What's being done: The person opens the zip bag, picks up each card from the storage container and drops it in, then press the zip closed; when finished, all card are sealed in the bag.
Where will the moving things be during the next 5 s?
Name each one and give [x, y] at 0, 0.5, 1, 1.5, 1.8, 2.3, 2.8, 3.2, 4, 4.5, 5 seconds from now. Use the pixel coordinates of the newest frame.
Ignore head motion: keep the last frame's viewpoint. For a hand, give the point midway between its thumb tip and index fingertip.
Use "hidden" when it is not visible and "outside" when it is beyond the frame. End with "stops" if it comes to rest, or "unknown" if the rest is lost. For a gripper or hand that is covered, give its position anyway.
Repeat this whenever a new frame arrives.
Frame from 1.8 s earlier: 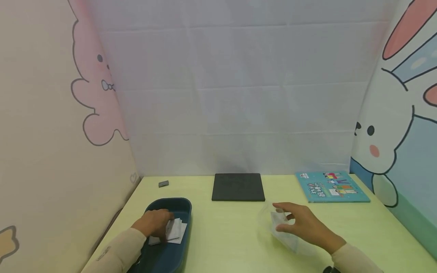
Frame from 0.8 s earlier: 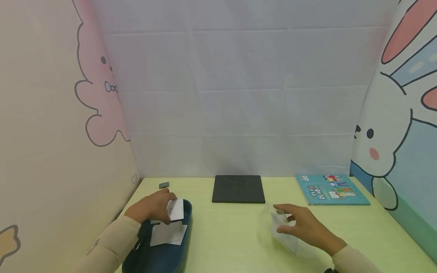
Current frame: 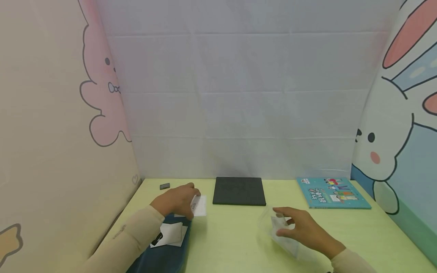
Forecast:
white paper card: [196, 206] [210, 204] [226, 206] [239, 209] [250, 217] [256, 222] [264, 223] [267, 225] [267, 227] [271, 230] [276, 233]
left hand: [196, 208] [210, 207] [224, 209] [238, 212] [247, 220] [253, 223] [256, 227] [256, 231] [253, 232] [260, 228] [259, 228]

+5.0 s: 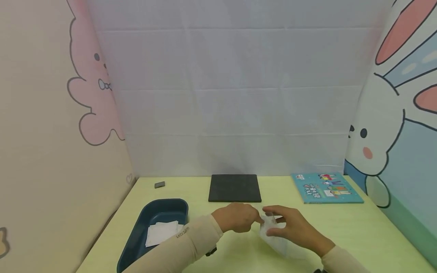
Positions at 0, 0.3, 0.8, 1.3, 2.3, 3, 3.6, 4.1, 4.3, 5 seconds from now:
white paper card: [161, 233] [161, 233] [161, 233] [161, 233] [165, 234] [166, 234] [167, 218] [184, 212] [196, 212] [229, 212]
left hand: [255, 225] [253, 224] [226, 220] [180, 219] [160, 239] [158, 239] [160, 222] [177, 217] [191, 215] [223, 215]
right hand: [263, 222] [264, 221] [265, 220] [270, 221] [272, 219] [271, 220] [270, 220] stops

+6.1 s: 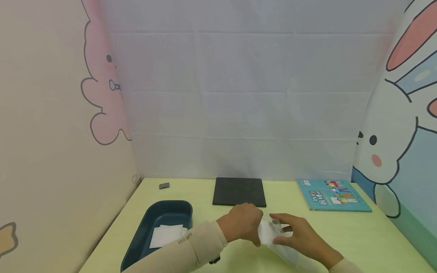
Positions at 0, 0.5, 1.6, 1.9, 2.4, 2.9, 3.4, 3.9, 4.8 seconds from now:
white paper card: [268, 232] [266, 229] [275, 237] [278, 238] hidden hidden hidden hidden hidden
left hand: [256, 237] [253, 235] [260, 243] [262, 244] [240, 233] [200, 219] [182, 226] [174, 237] [169, 238]

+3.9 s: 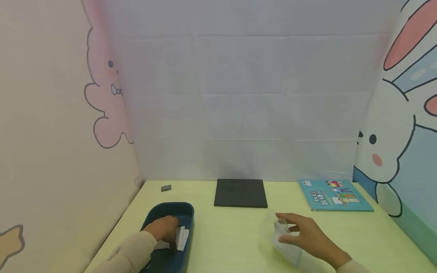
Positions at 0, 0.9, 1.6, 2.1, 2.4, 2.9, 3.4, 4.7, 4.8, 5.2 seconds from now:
white paper card: [170, 239] [170, 237] [171, 229] [175, 219] [189, 212] [210, 209] [234, 213] [267, 229] stops
left hand: [175, 239] [171, 240] [170, 232] [175, 221] [188, 215] [208, 212] [231, 217] [254, 236] stops

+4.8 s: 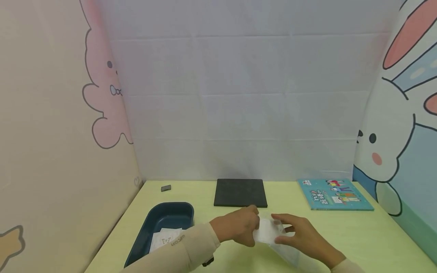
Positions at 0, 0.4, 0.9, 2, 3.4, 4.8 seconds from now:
left hand: [252, 238] [253, 237] [256, 239] [249, 240] [177, 234] unknown

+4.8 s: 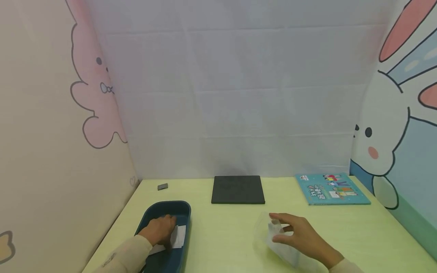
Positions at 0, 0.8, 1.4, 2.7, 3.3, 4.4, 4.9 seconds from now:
white paper card: hidden [166, 238] [168, 239] [221, 219] [246, 221] [260, 234] [260, 233]

